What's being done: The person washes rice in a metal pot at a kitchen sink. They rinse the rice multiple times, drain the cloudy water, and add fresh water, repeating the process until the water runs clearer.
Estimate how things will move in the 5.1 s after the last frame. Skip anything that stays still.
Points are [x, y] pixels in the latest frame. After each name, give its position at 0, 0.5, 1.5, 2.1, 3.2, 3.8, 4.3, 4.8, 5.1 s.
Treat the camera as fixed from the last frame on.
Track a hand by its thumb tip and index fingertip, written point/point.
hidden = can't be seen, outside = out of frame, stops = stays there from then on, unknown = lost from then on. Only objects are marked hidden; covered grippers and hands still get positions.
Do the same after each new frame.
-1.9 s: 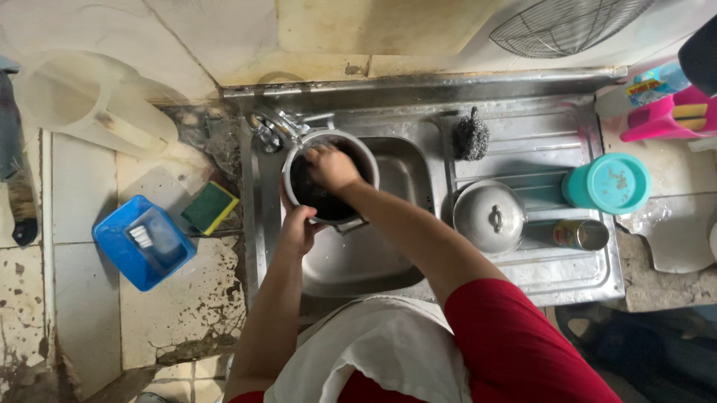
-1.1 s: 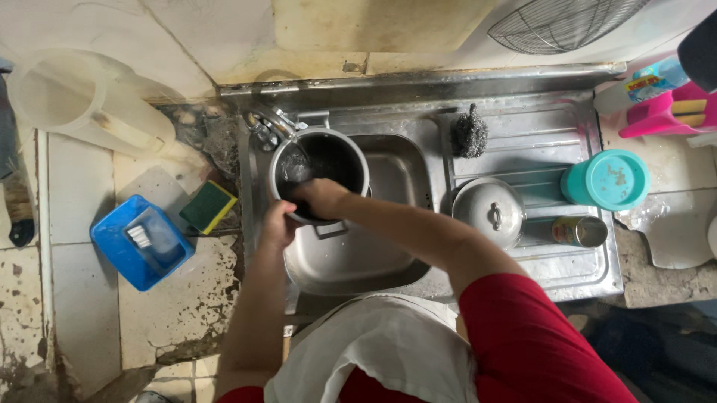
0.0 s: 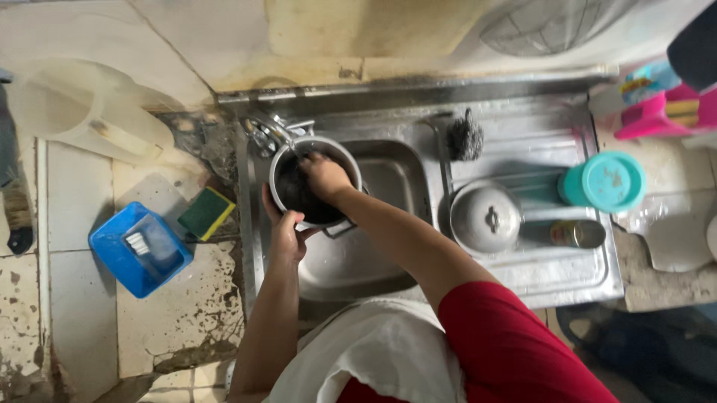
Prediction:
metal pot with two handles: [315, 181] [314, 181] [347, 189] [304, 179] [308, 178] [310, 189] [319, 174] [319, 182] [314, 185]
steel wool scrubber: hidden hidden hidden hidden [312, 178] [302, 178] [295, 179] [297, 171] [298, 165]
left hand: [298, 216]/[265, 185] [296, 216]/[264, 186] [357, 233]/[353, 187] [280, 210]/[262, 178] [316, 216]/[266, 184] [267, 189]/[293, 199] [294, 200]/[277, 182] [293, 214]/[270, 172] [288, 219]/[264, 177]
right hand: [307, 173]/[300, 167] [305, 195]/[297, 187] [337, 201]/[338, 195] [327, 197]/[319, 188] [310, 158]/[294, 165] [328, 237]/[313, 225] [290, 151]/[297, 146] [290, 197]/[283, 185] [305, 187]/[300, 177]

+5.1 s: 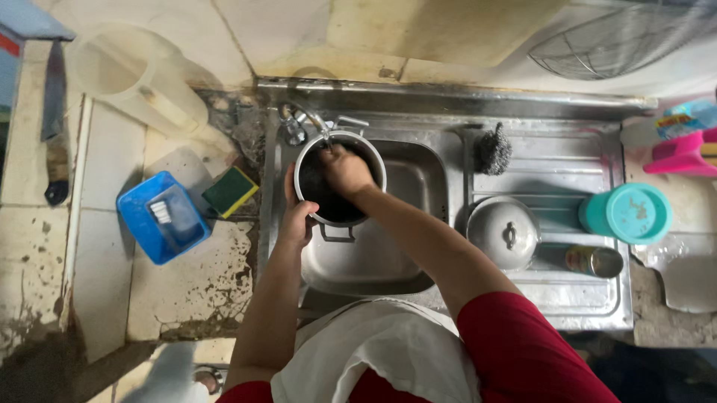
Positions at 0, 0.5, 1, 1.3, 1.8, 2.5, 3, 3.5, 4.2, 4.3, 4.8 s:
metal pot with two handles: [339, 179] [340, 181] [346, 178] [336, 183] [342, 182] [360, 180] [364, 174] [355, 177] [325, 178] [324, 176] [337, 174]
left hand: [311, 209]/[292, 165] [312, 208]/[293, 165] [315, 207]/[300, 169] [311, 207]/[289, 166] [338, 205]/[305, 162] [321, 145]/[344, 153] [337, 135]/[349, 138] [321, 181]/[328, 172] [299, 202]/[281, 168] [297, 202]/[277, 166] [310, 202]/[292, 170]
right hand: [329, 180]/[325, 169] [327, 187]/[316, 181] [319, 180]/[319, 177] [324, 203]/[323, 203] [336, 180]/[317, 187] [379, 188]/[371, 186] [362, 220]/[356, 209] [323, 172]/[321, 160] [339, 176]/[333, 169] [332, 200]/[328, 196] [312, 190]/[305, 182]

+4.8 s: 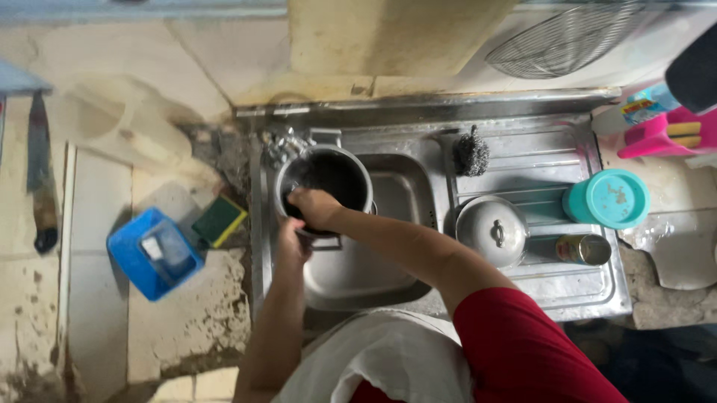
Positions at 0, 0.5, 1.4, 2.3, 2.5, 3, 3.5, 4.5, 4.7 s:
metal pot with two handles: [324, 190] [327, 188] [346, 180] [327, 186] [318, 187] [328, 188] [325, 186] [345, 187] [364, 182]
steel wool scrubber: hidden hidden hidden [314, 165] [313, 165] [311, 167] [359, 155] [462, 129] [462, 129]
left hand: [299, 221]/[279, 191] [326, 221]/[287, 191] [307, 167]/[328, 179] [304, 215]/[281, 181] [289, 215]/[272, 177] [305, 216]/[284, 186] [304, 219]/[279, 185] [343, 216]/[307, 170] [364, 232]/[351, 182]
right hand: [301, 209]/[294, 201] [322, 172]/[310, 177] [358, 229]/[351, 215] [319, 177]/[317, 169] [310, 213]/[299, 208] [314, 183]/[311, 177] [314, 193]/[307, 186] [401, 190]/[404, 188] [371, 210]/[375, 208]

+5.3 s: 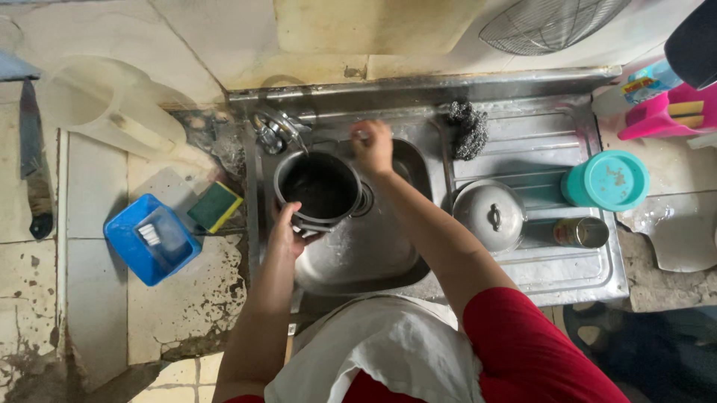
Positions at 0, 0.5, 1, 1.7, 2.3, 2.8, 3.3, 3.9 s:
metal pot with two handles: [318, 189] [324, 206] [326, 202] [316, 170] [319, 169] [324, 182] [323, 191] [390, 189]
left hand: [296, 206]/[285, 200] [305, 212]/[322, 215] [307, 211]/[320, 215] [294, 198]/[270, 164] [297, 194]/[272, 160] [298, 206]/[309, 202] [325, 200]/[334, 193] [352, 216]/[354, 208]
right hand: [356, 138]/[355, 132] [280, 129]/[288, 149] [298, 162]/[302, 142] [314, 173]/[309, 164] [296, 199]/[286, 180] [330, 140]/[328, 124] [321, 234]/[306, 225] [434, 224]/[426, 212]

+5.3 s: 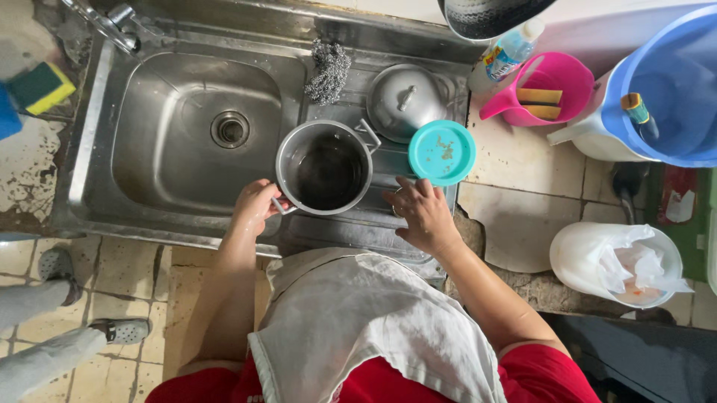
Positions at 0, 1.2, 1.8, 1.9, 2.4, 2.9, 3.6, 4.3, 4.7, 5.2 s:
metal pot with two handles: [324, 167] [340, 182] stops
small open tin can: [400, 204] hidden [339, 174] stops
teal plastic container: [435, 158] [449, 161] [453, 162] [451, 162] [439, 165] [379, 150] [320, 129] [321, 126] stops
round teal plastic lid: [441, 152] [458, 154] [476, 151] [476, 152] [526, 189] [511, 187] stops
left hand: [277, 188]/[275, 192] [344, 187]/[348, 157] [434, 143]/[447, 150] [429, 144]/[445, 154] [429, 183]/[428, 147] [356, 174]/[367, 164] [277, 131]/[284, 105] [299, 135]/[293, 104] [304, 135]/[296, 102] [305, 138]/[297, 103]
right hand: [400, 236]/[386, 195] [420, 182]/[433, 150] [443, 182]/[448, 152] [452, 184]/[455, 156] [535, 198]/[558, 180] [539, 166]/[550, 150] [369, 133]/[357, 120] [369, 141]/[356, 126] [372, 143]/[355, 125] [374, 144]/[355, 125]

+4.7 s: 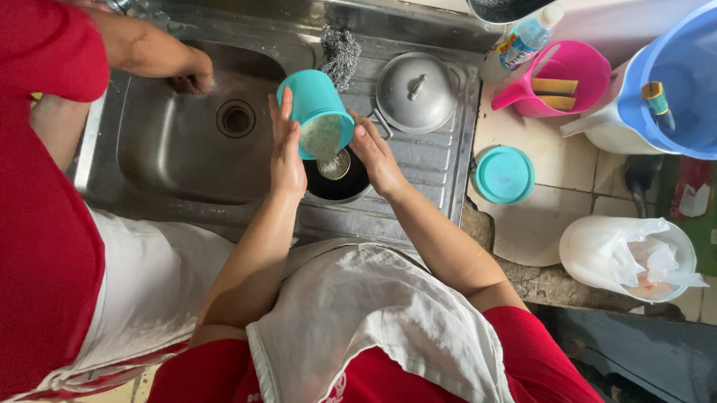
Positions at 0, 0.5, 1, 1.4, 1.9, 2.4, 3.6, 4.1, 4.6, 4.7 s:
left hand: [292, 120]/[285, 88] [293, 123]/[286, 89] [293, 126]/[287, 91] [293, 128]/[288, 92] [295, 128]/[288, 92] [293, 129]/[287, 92] [301, 135]/[291, 97] [301, 135]/[291, 98] [305, 139]/[294, 101] [306, 140]/[295, 102]

